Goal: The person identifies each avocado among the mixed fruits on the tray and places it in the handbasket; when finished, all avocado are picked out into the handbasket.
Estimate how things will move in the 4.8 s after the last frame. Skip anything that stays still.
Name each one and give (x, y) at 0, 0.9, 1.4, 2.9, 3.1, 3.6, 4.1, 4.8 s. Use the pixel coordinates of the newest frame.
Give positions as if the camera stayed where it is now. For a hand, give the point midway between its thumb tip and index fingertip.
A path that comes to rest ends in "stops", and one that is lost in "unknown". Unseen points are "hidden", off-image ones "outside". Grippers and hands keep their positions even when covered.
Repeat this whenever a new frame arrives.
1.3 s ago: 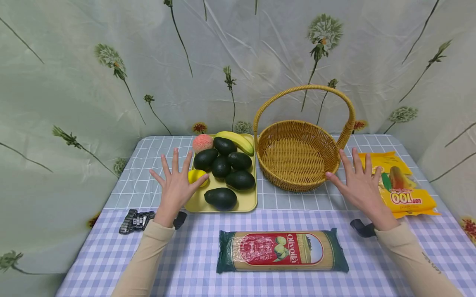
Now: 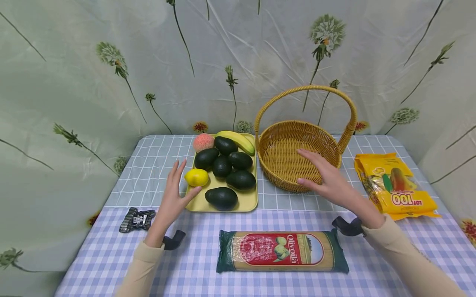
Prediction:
dark green avocado: (222, 197) (222, 197) (220, 198) (291, 138) (288, 134) (282, 140) (274, 145) (273, 144)
left hand: (190, 175) (189, 198) stops
right hand: (296, 166) (221, 189) (211, 203) (286, 132) (284, 127) (277, 133) (276, 139) (269, 142)

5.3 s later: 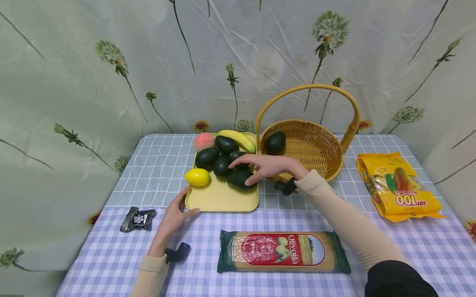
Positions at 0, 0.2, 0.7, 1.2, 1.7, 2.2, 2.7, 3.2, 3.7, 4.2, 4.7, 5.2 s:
dark green avocado: (241, 179) (241, 179) (242, 184) (245, 177) (281, 147) (300, 136) (299, 137) (295, 143) (301, 142) (308, 140) stops
dark green avocado: (240, 158) (240, 158) (240, 158) (240, 158) (240, 158) (240, 158) (240, 158) (240, 158) (240, 158) (240, 158) (236, 175) (238, 178)
right hand: (236, 176) (234, 182) (234, 190) (237, 180) (278, 142) (295, 130) (292, 132) (294, 135) (283, 139) (244, 165) (228, 171) (229, 176)

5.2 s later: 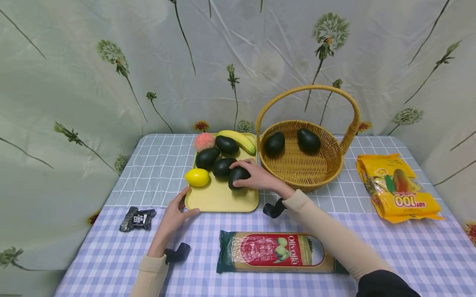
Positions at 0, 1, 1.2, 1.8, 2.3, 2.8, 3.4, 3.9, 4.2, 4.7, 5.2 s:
dark green avocado: (239, 178) (303, 143) (301, 141) (294, 146) (294, 151) stops
dark green avocado: (224, 167) (224, 167) (224, 167) (224, 167) (224, 167) (224, 167) (224, 167) (223, 168) (224, 168) (262, 158) (316, 154)
right hand: (230, 176) (296, 139) (293, 137) (289, 142) (291, 143) (262, 151) (226, 163) (216, 164) (217, 165) (257, 156) (312, 151)

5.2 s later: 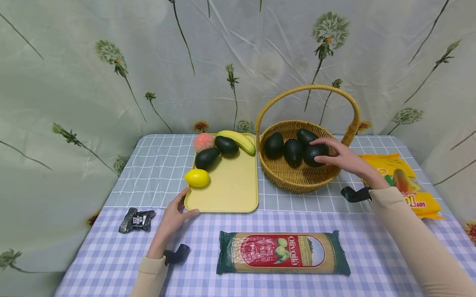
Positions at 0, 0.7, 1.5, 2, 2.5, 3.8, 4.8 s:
dark green avocado: (227, 145) (227, 145) (227, 145) (227, 145) (226, 146) (228, 146) (246, 157)
right hand: (312, 151) (313, 156) (304, 148) (256, 156) (222, 144) (220, 146) (246, 156)

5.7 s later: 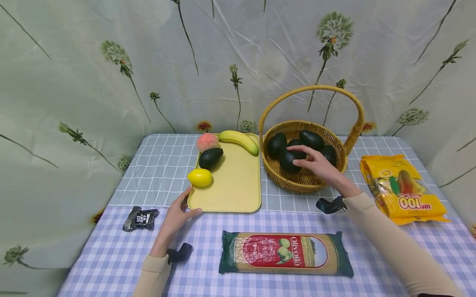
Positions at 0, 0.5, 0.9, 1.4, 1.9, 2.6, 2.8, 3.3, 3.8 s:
dark green avocado: (292, 159) (280, 166) stops
dark green avocado: (210, 158) (210, 158) (210, 158) (210, 158) (210, 158) (211, 159) (215, 157) (222, 154) (259, 159)
right hand: (289, 155) (284, 165) (278, 157) (238, 155) (214, 152) (206, 154) (210, 152) (217, 148) (257, 153)

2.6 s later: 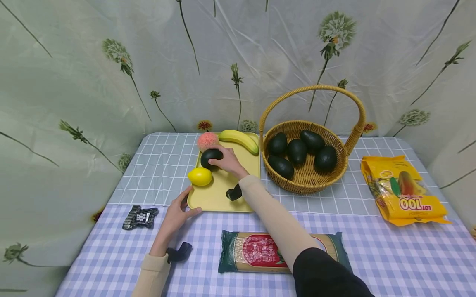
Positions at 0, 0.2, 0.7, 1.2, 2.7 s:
dark green avocado: (211, 158) (215, 157) (223, 153) (260, 159) (310, 173)
right hand: (207, 154) (210, 152) (218, 148) (258, 153) (306, 171)

